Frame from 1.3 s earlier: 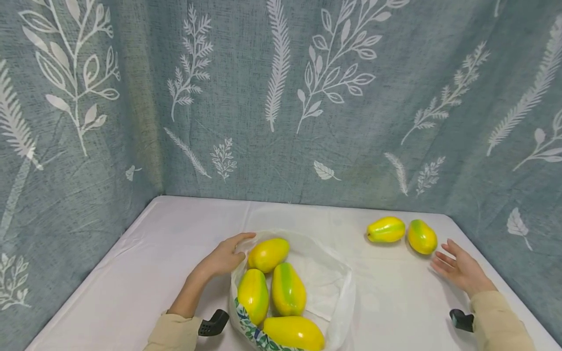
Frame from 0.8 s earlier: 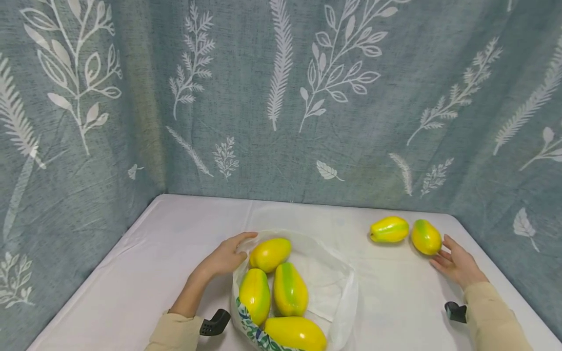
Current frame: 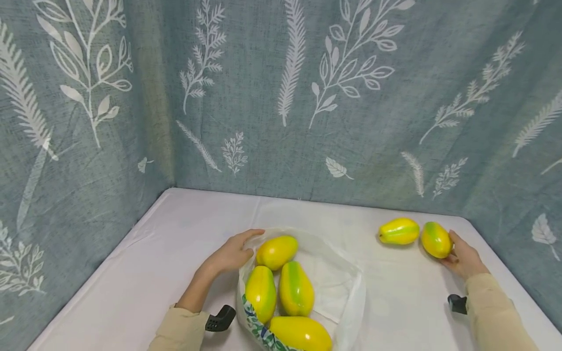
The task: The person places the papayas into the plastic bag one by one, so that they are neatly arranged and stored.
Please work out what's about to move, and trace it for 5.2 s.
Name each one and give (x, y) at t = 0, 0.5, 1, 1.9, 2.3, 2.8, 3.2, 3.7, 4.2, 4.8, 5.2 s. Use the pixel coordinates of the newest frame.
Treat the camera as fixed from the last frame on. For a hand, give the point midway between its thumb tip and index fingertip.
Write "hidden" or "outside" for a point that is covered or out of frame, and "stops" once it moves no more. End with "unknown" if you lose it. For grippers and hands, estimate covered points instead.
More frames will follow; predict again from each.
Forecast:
yellow papaya with a green stripe: (436, 240) (435, 240) (435, 239) (443, 236) (441, 231) (421, 222) (398, 224) (378, 228) (360, 233) (341, 240) (330, 247)
right hand: (438, 232) (433, 229) (432, 229) (435, 226) (434, 222) (417, 215) (393, 216) (371, 218) (352, 222) (330, 228) (322, 234)

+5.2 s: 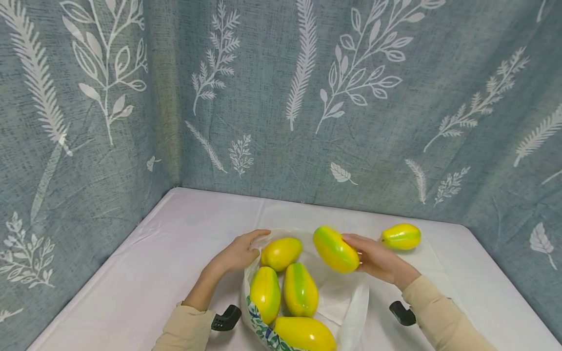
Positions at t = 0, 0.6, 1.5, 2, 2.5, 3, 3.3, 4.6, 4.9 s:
yellow papaya with a green stripe: (335, 250) (324, 258) (320, 263) stops
right hand: (327, 237) (316, 244) (311, 249) (312, 251) (322, 249) (334, 243) (344, 239) (399, 242) (407, 242)

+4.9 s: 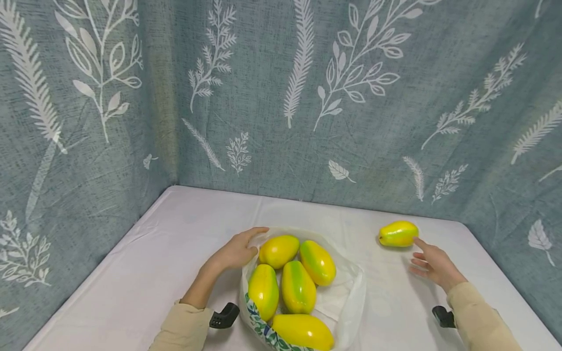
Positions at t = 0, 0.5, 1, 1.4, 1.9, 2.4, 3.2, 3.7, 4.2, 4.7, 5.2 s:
yellow papaya with a green stripe: (399, 234) (399, 234) (399, 234) (397, 234) (397, 234) (398, 235) (397, 229) (387, 225) (365, 237) (356, 249) (349, 260)
right hand: (405, 239) (406, 236) (405, 230) (400, 227) (400, 226) (397, 227) (395, 221) (384, 216) (361, 223) (352, 233) (344, 240)

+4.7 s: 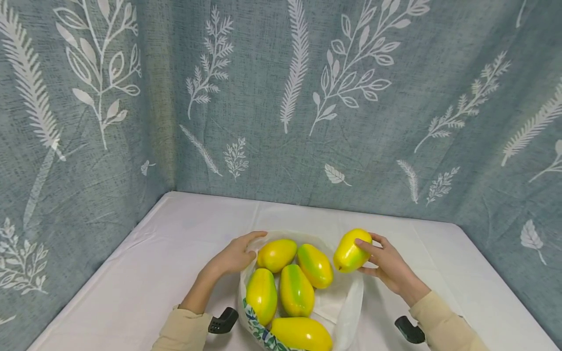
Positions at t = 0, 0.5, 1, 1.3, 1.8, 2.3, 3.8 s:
yellow papaya with a green stripe: (353, 251) (346, 262) (343, 274) (344, 280) (343, 290) (340, 297) (337, 304)
right hand: (348, 235) (341, 242) (337, 253) (336, 258) (335, 268) (333, 271) (338, 275)

